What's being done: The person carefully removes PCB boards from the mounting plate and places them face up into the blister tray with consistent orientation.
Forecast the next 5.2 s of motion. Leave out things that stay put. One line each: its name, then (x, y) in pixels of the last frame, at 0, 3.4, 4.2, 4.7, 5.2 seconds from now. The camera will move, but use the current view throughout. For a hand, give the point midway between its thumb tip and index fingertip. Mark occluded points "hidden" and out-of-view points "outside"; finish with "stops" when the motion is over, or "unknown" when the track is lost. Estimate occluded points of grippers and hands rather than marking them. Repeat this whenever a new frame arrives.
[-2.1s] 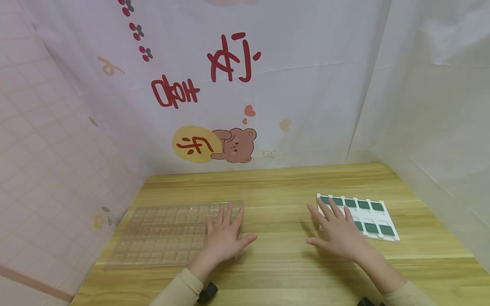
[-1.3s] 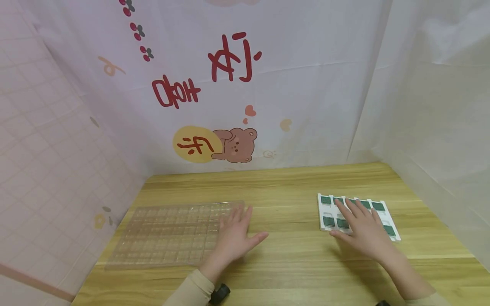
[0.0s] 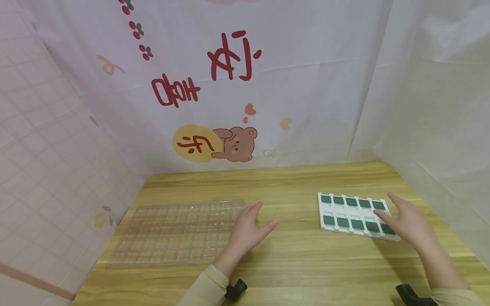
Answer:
white mounting plate: (358, 216) (358, 215) (356, 215) (352, 217) (347, 218)
small green PCB board: (326, 199) (325, 199) (323, 199) (319, 201) (316, 202)
small green PCB board: (338, 201) (338, 200) (336, 201) (332, 202) (328, 204)
left hand: (269, 213) (319, 204) (321, 209) (314, 216) (309, 217)

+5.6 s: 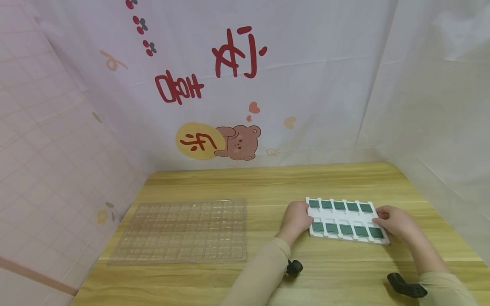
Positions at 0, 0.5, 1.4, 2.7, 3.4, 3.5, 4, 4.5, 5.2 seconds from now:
white mounting plate: (346, 220) (339, 220) (325, 221) (307, 222) (298, 221) (297, 221) (292, 222) (289, 222) (288, 222)
small green PCB board: (314, 204) (308, 205) (294, 206) (278, 208) (270, 208) (269, 208) (264, 209) stops
small green PCB board: (327, 205) (321, 206) (307, 206) (290, 207) (282, 208) (281, 208) (276, 209) stops
left hand: (307, 219) (301, 220) (288, 222) (273, 224) (264, 225) (263, 225) (259, 225) (255, 226) (254, 226)
right hand: (379, 216) (372, 217) (357, 217) (337, 217) (328, 218) (327, 218) (322, 219) stops

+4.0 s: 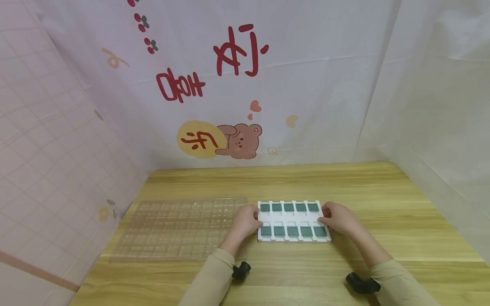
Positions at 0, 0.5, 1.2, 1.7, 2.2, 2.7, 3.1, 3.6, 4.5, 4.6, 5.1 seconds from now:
left hand: (259, 224) (256, 224) (254, 224) (256, 216) (263, 204) (269, 205) (268, 206) (267, 207) stops

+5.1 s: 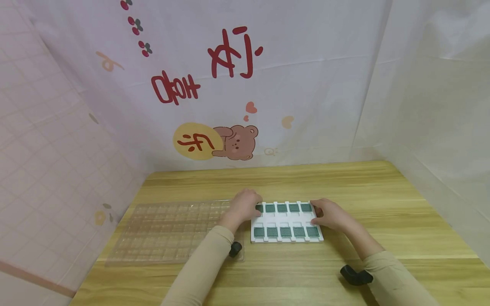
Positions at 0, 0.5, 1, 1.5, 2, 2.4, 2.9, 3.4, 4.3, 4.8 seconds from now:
small green PCB board: (259, 208) (259, 208) (259, 208) (259, 208) (259, 208) (259, 207) (257, 205) (252, 202) (227, 199) (219, 198)
left hand: (262, 210) (260, 211) (260, 211) (260, 211) (258, 211) (260, 210) (260, 206) (254, 205) (228, 203) (220, 202)

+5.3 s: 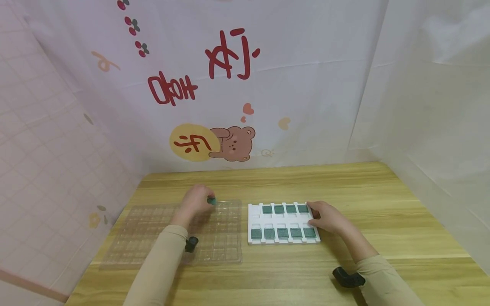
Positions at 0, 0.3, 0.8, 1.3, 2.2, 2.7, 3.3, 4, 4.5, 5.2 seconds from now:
left hand: (213, 205) (213, 206) (211, 209) (212, 209) (212, 209) (217, 204) (230, 200) (251, 197) (270, 203) (272, 209)

